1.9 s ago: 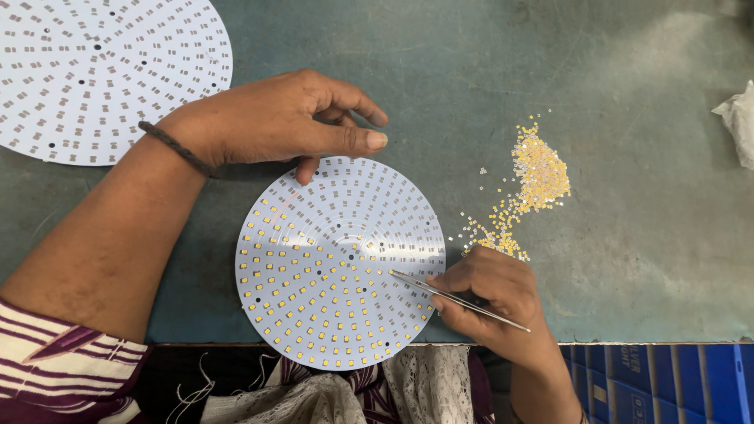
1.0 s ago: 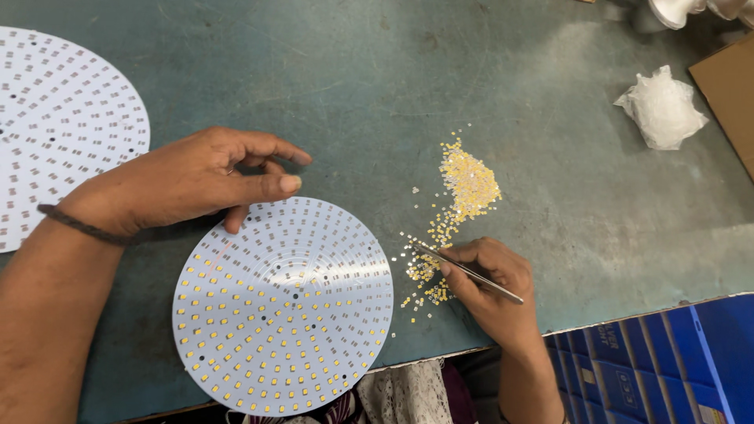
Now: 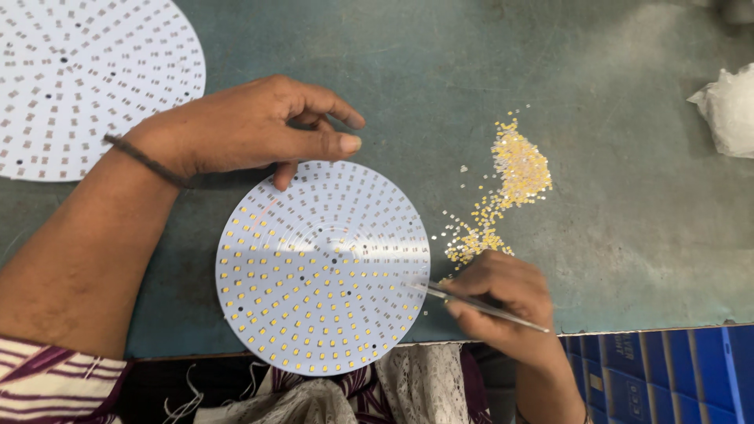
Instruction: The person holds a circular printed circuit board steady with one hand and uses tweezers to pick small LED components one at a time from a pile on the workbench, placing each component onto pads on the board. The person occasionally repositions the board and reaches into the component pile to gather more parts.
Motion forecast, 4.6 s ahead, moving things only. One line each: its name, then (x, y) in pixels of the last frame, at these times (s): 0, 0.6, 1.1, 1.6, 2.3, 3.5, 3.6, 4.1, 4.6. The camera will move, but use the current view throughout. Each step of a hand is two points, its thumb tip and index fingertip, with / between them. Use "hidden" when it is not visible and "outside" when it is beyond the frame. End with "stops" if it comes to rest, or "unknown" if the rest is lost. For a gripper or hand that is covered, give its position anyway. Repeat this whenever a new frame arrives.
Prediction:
metal tweezers: (483, 307) (510, 270) (504, 272) (471, 308) (460, 318) (515, 291) (512, 290) (507, 284) (473, 290)
left hand: (344, 151)/(350, 135) (335, 158)/(342, 139) (338, 156)/(344, 138) (347, 150)/(354, 135) (349, 150)/(354, 133) (336, 156)/(342, 138) (334, 156)/(339, 138) (338, 154)/(343, 137) (359, 155)/(362, 134)
right hand: (448, 299)/(459, 288) (483, 258)/(492, 248) (480, 264)/(485, 252) (445, 310)/(454, 297) (432, 317)/(443, 301) (489, 272)/(495, 267) (483, 272)/(491, 266) (482, 270)/(492, 262) (444, 293)/(452, 281)

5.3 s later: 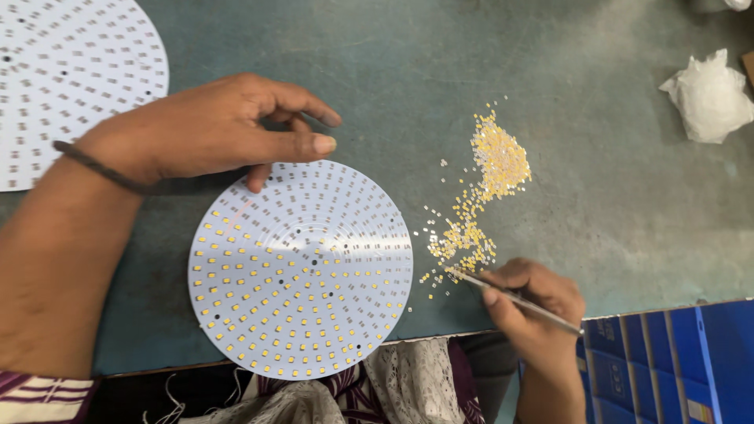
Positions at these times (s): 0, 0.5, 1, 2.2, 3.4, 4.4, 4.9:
metal tweezers: (516, 299) (488, 314) (487, 316) (466, 286) (475, 292) (509, 328) (494, 328)
right hand: (484, 286)/(488, 278) (456, 304)/(474, 302) (462, 315)/(474, 307) (444, 293)/(450, 279) (451, 295)/(458, 283) (479, 323)/(491, 316) (466, 324)/(478, 315)

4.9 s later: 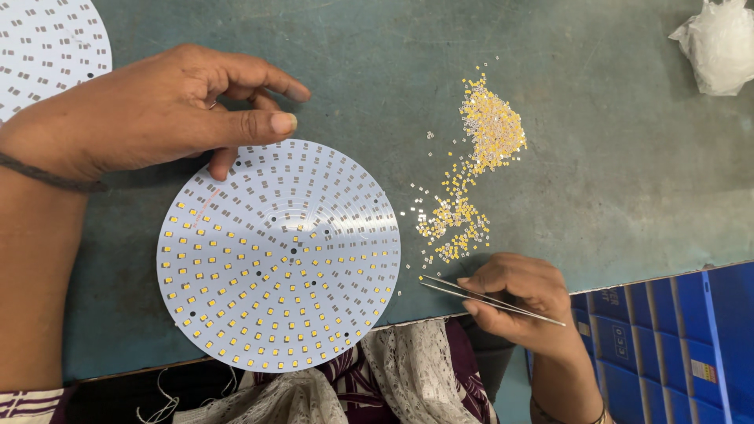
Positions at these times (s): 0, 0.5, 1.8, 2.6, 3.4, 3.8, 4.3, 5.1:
metal tweezers: (494, 303) (478, 255) (507, 260) (487, 276) (508, 279) (496, 275) (474, 284) (512, 282)
tiny yellow LED chip: (421, 278) (402, 248) hidden hidden hidden hidden hidden hidden
right hand: (465, 300)/(477, 291) (453, 259)/(460, 250) (477, 259)/(486, 252) (460, 276)/(470, 268) (478, 277)/(489, 268) (471, 274)/(480, 263) (448, 287)/(458, 277) (479, 275)/(494, 272)

